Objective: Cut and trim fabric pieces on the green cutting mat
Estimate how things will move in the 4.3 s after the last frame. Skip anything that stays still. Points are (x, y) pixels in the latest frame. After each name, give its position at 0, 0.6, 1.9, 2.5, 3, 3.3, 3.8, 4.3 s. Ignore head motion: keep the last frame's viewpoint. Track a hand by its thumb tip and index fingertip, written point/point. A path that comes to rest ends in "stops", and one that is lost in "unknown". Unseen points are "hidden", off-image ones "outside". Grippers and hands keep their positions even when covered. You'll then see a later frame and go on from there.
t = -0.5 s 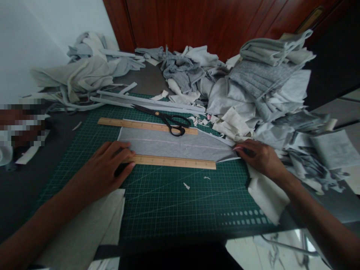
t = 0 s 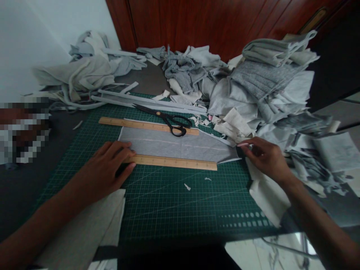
pink tailor's chalk: (242, 145) (206, 118) (208, 125) stops
wooden ruler: (167, 162) (167, 162) (159, 160) (156, 161) (157, 163) (157, 163) (162, 163) (162, 163)
left hand: (132, 164)/(132, 159) (131, 166)/(133, 160) (117, 157)/(126, 157) (150, 140)/(158, 119) (159, 143)/(163, 127) (159, 143)/(163, 128) (165, 156)/(166, 130) (165, 157)/(167, 132)
right hand: (241, 148)/(238, 147) (210, 120)/(204, 119) (185, 151)/(177, 153) (176, 159)/(173, 162) (177, 160)/(174, 164) (180, 154)/(175, 156) (178, 129)/(177, 125) (181, 128)/(181, 123)

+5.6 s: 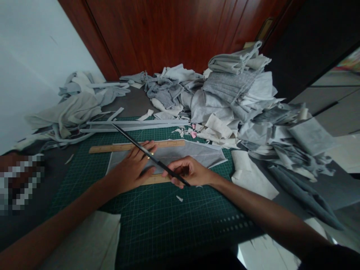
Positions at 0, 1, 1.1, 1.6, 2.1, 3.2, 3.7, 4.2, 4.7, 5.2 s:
black tailor's scissors: (155, 161) (190, 204) (184, 206) stops
wooden ruler: (137, 146) (137, 146) (137, 146) (137, 146) (137, 146) (137, 146) (138, 146) (136, 146) (141, 146) (146, 145)
left hand: (155, 168)/(160, 148) (155, 161)/(162, 169) (163, 169)/(169, 173) (175, 180)/(181, 175) (175, 178)/(180, 174) (181, 180)/(182, 180) (165, 145)/(168, 145) (169, 145)/(169, 144) (173, 143)/(173, 143) (177, 144)/(177, 143)
right hand: (172, 187)/(164, 180) (214, 209)/(203, 203) (210, 208)/(196, 201) (216, 172)/(210, 168) (214, 171)/(213, 171) (205, 179)/(200, 171) (204, 179)/(201, 172) stops

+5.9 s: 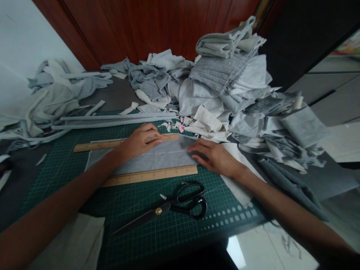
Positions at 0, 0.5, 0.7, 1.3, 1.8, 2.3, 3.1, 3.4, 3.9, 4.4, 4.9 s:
wooden ruler: (127, 143) (128, 143) (127, 143) (130, 141) (130, 142) (130, 141) (127, 143) (127, 143) (130, 143) (133, 142) (137, 142)
left hand: (162, 139)/(162, 138) (162, 141)/(164, 140) (162, 141)/(164, 140) (165, 140)/(170, 137) (166, 140)/(170, 138) (169, 139)/(175, 137) (172, 140)/(177, 139) (168, 140)/(169, 141) (172, 141)/(173, 139) stops
right hand: (192, 157)/(187, 154) (188, 143)/(183, 135) (188, 142)/(182, 133) (188, 141)/(180, 134) (186, 142)/(179, 135) (185, 142)/(181, 137) (177, 141)/(176, 135) (178, 140)/(178, 135) (180, 138)/(180, 134) (182, 139)/(182, 132) (185, 139)/(187, 132)

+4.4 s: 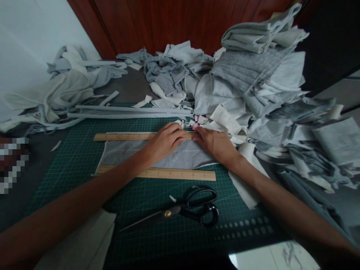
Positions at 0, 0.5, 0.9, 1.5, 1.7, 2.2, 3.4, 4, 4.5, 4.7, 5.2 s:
wooden ruler: (146, 137) (149, 137) (149, 137) (149, 138) (149, 137) (148, 136) (149, 137) (150, 136) (149, 141) (149, 142) (151, 147)
left hand: (184, 139)/(187, 137) (184, 139)/(187, 137) (183, 141)/(184, 136) (182, 143)/(180, 138) (181, 142)/(178, 138) (179, 141)/(178, 138) (126, 157)/(126, 142) (118, 153)/(113, 142) (113, 148)/(114, 143) (115, 148)/(117, 139) (107, 151)/(114, 148)
right hand: (195, 138)/(196, 131) (198, 139)/(201, 132) (199, 140)/(199, 133) (202, 142)/(201, 134) (201, 142)/(200, 134) (196, 141)/(196, 133) (196, 143)/(197, 136) (199, 142)/(199, 137) stops

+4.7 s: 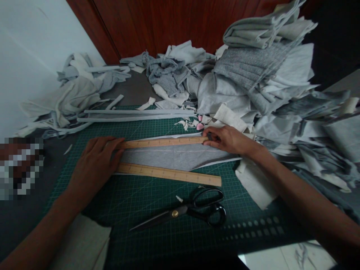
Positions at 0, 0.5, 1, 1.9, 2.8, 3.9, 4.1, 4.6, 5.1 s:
wooden ruler: (155, 143) (157, 147) (159, 147) (159, 139) (153, 138) (154, 137) (154, 138) (155, 136) (154, 134)
left hand: (122, 150)/(124, 141) (115, 153)/(122, 149) (131, 159)/(133, 144) (127, 150)/(131, 142) (121, 145)/(126, 141) (118, 146)/(129, 138) (116, 149)/(131, 141) (119, 146)/(129, 143) (116, 145)/(130, 138)
right hand: (204, 144)/(205, 139) (205, 144)/(204, 139) (206, 143)/(206, 138) (209, 139)/(205, 133) (199, 138)/(197, 132) (200, 138)/(200, 132) (200, 138)/(199, 133) (199, 136)/(199, 133) (199, 135)/(199, 131)

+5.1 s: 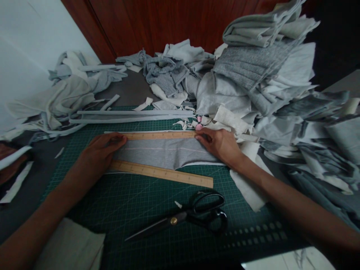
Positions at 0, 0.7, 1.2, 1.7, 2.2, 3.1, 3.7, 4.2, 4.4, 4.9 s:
wooden ruler: (156, 172) (156, 172) (156, 172) (161, 171) (160, 172) (160, 157) (159, 165) stops
left hand: (111, 148)/(126, 140) (113, 148)/(127, 138) (121, 154)/(130, 139) (128, 159)/(130, 143) (123, 162)/(130, 144) (119, 163)/(133, 155) (119, 169)/(127, 167) (117, 170)/(128, 169) (118, 169)/(128, 169) (149, 153)/(156, 148)
right hand: (198, 136)/(198, 133) (198, 134)/(198, 131) (194, 150)/(189, 148) (193, 182)/(192, 176) (196, 183)/(191, 179) (191, 157)/(182, 151) (190, 166)/(184, 162) (192, 168)/(186, 167) stops

